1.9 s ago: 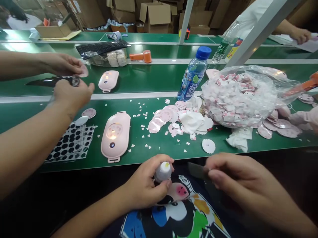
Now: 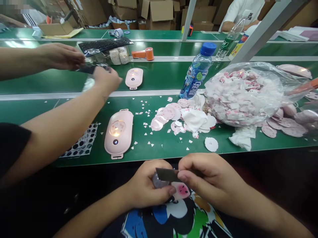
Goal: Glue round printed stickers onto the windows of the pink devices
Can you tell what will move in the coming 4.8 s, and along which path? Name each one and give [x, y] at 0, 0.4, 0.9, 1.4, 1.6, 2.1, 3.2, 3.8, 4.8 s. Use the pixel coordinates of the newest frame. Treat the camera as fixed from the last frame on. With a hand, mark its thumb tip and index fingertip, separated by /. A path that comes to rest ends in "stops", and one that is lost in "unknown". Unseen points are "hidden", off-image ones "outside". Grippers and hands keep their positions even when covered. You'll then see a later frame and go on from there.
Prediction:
small clear glue bottle with yellow tip: [159, 180] [160, 185] [156, 190] [158, 190] [159, 188] [155, 169] [159, 167] [158, 165] [168, 135]
flat metal blade: [170, 175] [170, 174] [166, 186] [165, 182] [190, 156] [170, 167] [204, 143] [172, 169] [250, 125]
left hand: [175, 191]/[171, 184] [172, 206]/[169, 200] [170, 211]/[167, 204] [171, 210]/[166, 204] [172, 212]/[167, 204] [168, 172]/[173, 162] [171, 171]/[170, 163] [167, 169]/[168, 163] [170, 140]/[167, 127]
right hand: [179, 171]/[184, 185] [182, 166]/[187, 181] [177, 181]/[183, 195] [176, 175]/[182, 190] [193, 154]/[197, 170] [180, 168]/[181, 177] [202, 154]/[200, 162] [183, 171]/[181, 176] [235, 135]/[235, 130]

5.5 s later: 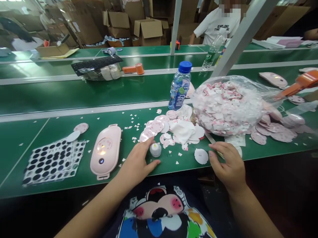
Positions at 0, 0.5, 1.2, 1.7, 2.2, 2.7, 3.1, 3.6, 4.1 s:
small clear glue bottle with yellow tip: [156, 149] [156, 149] hidden hidden [157, 150] [168, 206] [165, 208] [161, 208] [164, 206]
pink device with lit round window: [106, 151] [106, 151] [116, 163] [118, 173] [115, 176] [122, 178] [133, 174] stops
left hand: [158, 159]/[156, 139] [96, 151]/[97, 146] [103, 172]/[100, 160] [111, 194]/[107, 172] [109, 192]/[103, 175] [120, 202]/[111, 176] [125, 209]/[120, 169] [125, 210]/[121, 173] [124, 209]/[118, 174]
right hand: [213, 153]/[210, 148] [190, 172]/[185, 169] [140, 204]/[141, 159] [133, 187]/[136, 148] [159, 157]/[162, 139] [179, 204]/[165, 191] [175, 208]/[164, 193] stops

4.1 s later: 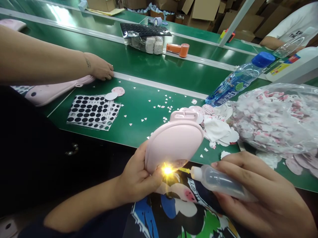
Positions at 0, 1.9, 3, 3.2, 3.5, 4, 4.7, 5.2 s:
small clear glue bottle with yellow tip: [218, 181] [161, 100] stops
pink device with lit round window: [173, 145] hidden [159, 135] [169, 144] [168, 146] [169, 146] [171, 143] [173, 144]
small white cat-face sticker: hidden hidden hidden [205, 143] [200, 148] [188, 153] [176, 152] [174, 150]
right hand: [219, 185]/[213, 171] [171, 106]/[175, 94] [204, 132]/[199, 132] [206, 140]/[198, 138] [204, 142]/[196, 150] [192, 160]/[188, 152] [183, 163]/[178, 163] [180, 162]/[176, 158]

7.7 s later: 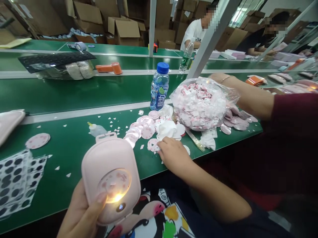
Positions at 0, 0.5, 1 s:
right hand: [161, 150]/[158, 148] [198, 101]/[188, 99] [200, 94]/[197, 95]

